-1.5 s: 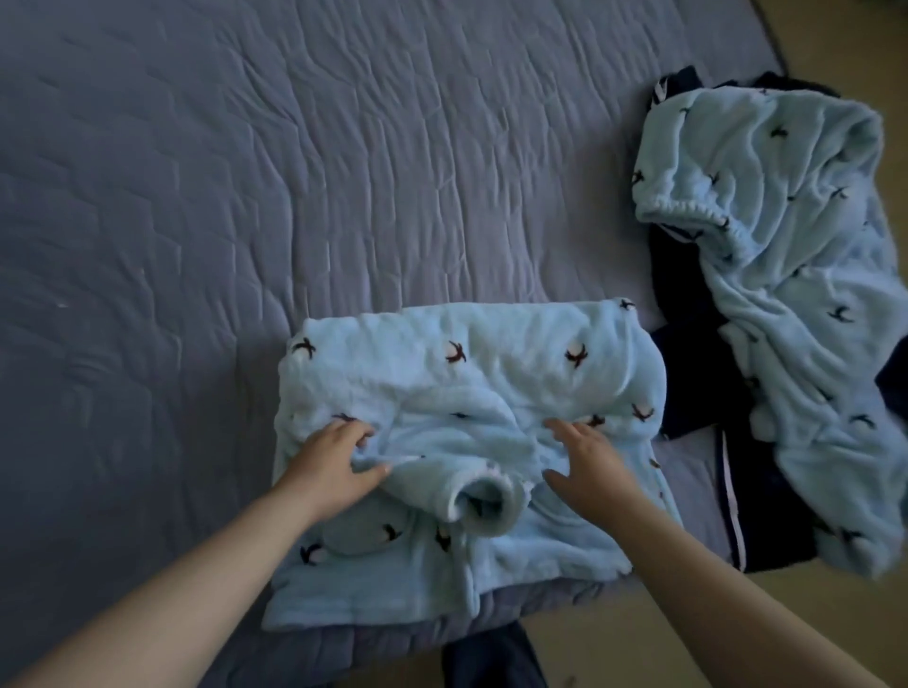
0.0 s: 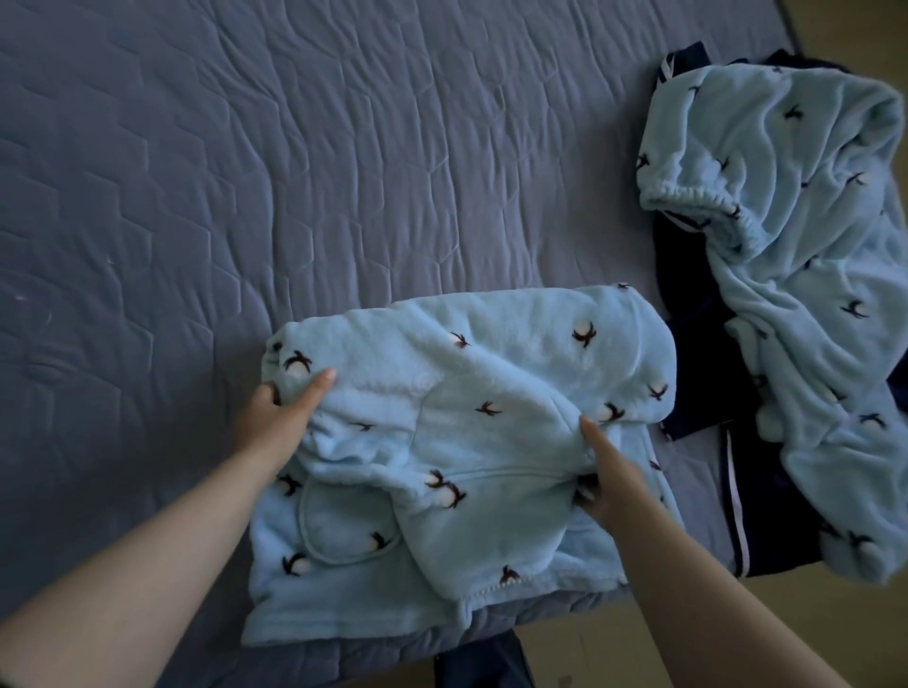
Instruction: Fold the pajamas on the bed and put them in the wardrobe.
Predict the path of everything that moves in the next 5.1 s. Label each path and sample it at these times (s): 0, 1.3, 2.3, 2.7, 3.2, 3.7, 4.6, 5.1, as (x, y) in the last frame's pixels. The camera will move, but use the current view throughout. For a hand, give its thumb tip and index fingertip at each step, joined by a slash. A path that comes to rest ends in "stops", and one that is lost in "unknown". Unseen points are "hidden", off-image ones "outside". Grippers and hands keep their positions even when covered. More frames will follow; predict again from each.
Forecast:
light blue fleece pajama top: (465, 454) (451, 457) (459, 448) (461, 445) (462, 433) (466, 372) (479, 387) (478, 422)
left hand: (333, 369)/(299, 391) (314, 331)/(308, 335) (422, 431)/(416, 358) (405, 371)/(393, 284) (396, 377)/(376, 291) (395, 307)/(375, 262) (377, 446)/(390, 412) (420, 419)/(397, 404)
right hand: (570, 415)/(572, 443) (448, 424)/(490, 359) (489, 452)/(516, 389) (501, 362)/(500, 279) (505, 360)/(504, 293) (545, 298)/(554, 271) (581, 446)/(602, 403) (535, 411)/(565, 420)

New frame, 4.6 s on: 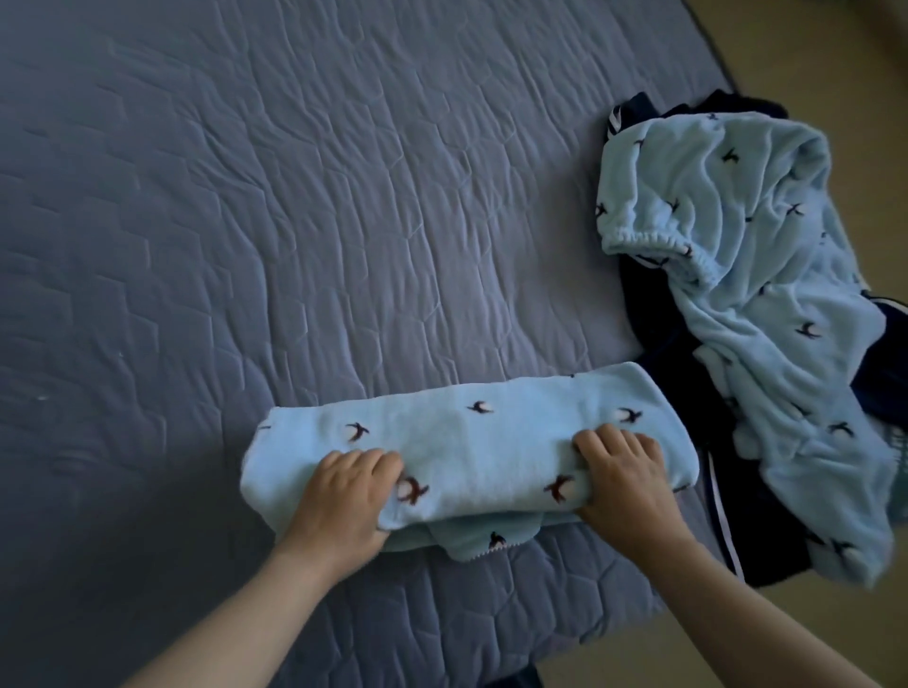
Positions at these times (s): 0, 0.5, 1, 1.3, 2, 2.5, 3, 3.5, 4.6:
light blue fleece pajama top: (471, 457) (473, 491) (474, 508) (474, 508) (492, 508) (473, 509) (456, 512) (456, 512) (481, 555)
left hand: (383, 522)/(392, 492) (419, 495)/(397, 479) (456, 563)/(424, 475) (463, 561)/(426, 466) (333, 605)/(316, 579) (297, 574)/(274, 607) (371, 536)/(371, 522) (495, 514)/(460, 452) (501, 512)/(478, 484)
right hand: (571, 501)/(585, 459) (524, 475)/(553, 479) (478, 530)/(503, 463) (464, 507)/(477, 452) (413, 526)/(430, 468) (404, 531)/(422, 474) (436, 507)/(456, 453) (574, 502)/(592, 452) (542, 534)/(556, 530)

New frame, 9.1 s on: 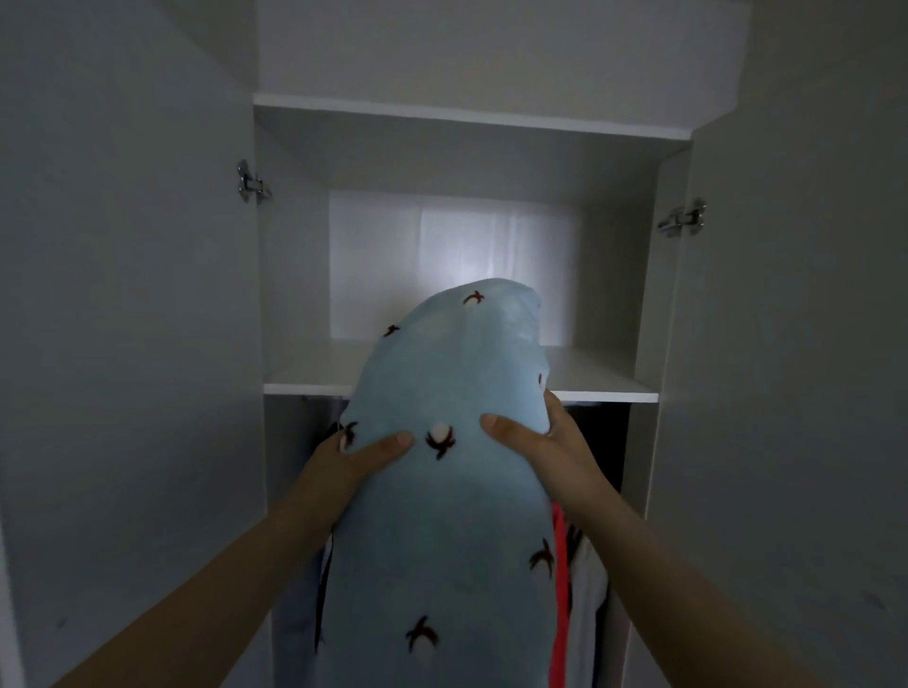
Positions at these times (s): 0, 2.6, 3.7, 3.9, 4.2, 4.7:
light blue fleece pajama top: (443, 494) hidden (344, 333) stops

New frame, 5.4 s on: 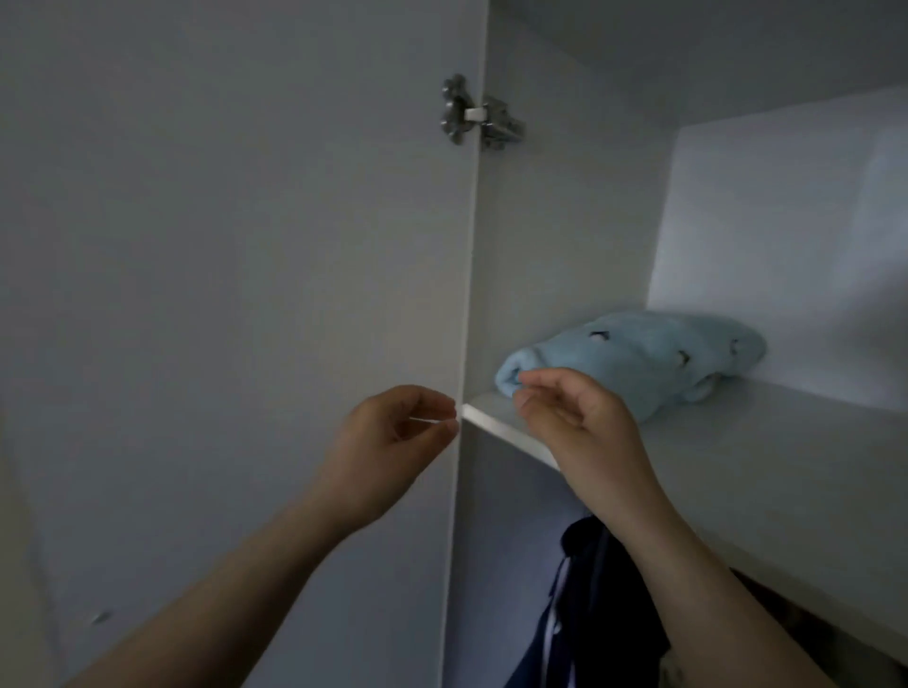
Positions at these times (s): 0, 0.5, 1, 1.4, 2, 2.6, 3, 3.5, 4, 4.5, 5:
left hand: (451, 421)/(456, 411) outside unknown
right hand: (517, 399)/(516, 383) outside unknown

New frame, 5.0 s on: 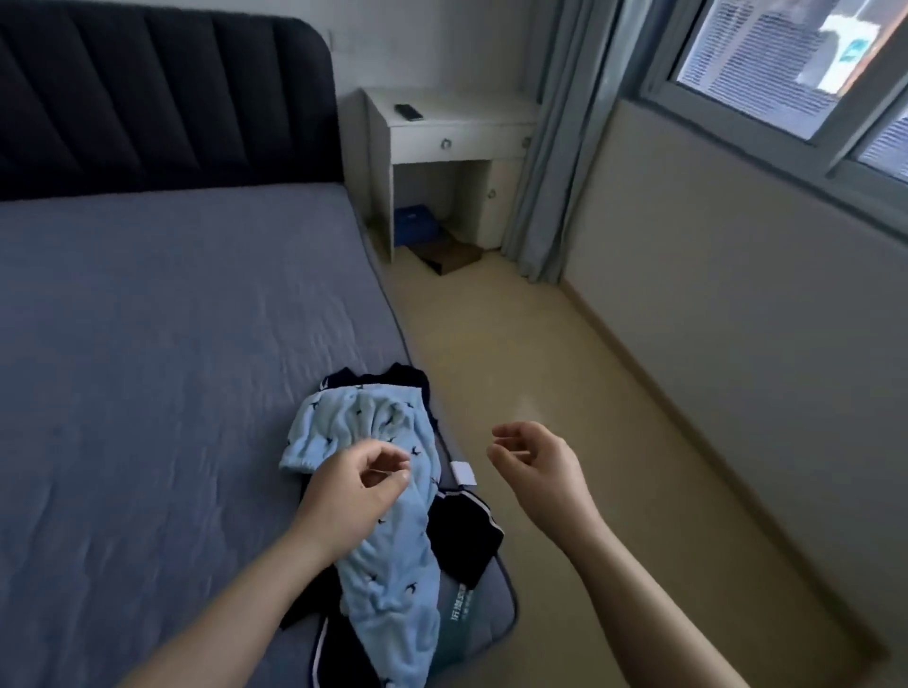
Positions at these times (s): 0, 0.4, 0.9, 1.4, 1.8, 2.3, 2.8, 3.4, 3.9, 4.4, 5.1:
light blue fleece pajama pants: (383, 522) (383, 522) (383, 522) (383, 522) (383, 522) (367, 489) (361, 502) (361, 422) (370, 317) (472, 312) (192, 426)
left hand: (404, 476)/(410, 468) (376, 474)/(376, 465) (343, 458)/(342, 449) (336, 465)/(334, 462) (308, 514)/(306, 509) (285, 540)/(283, 535) (317, 475)/(295, 444) (301, 344)/(298, 349) (314, 153)/(282, 164) outside unknown
right hand: (492, 444)/(492, 435) (445, 436)/(443, 427) (401, 417)/(396, 415) (378, 414)/(373, 414) (333, 476)/(336, 464) (318, 485)/(323, 470) (341, 457)/(344, 456) (355, 325)/(356, 326) (373, 156)/(374, 160) (415, 198)/(429, 200) outside

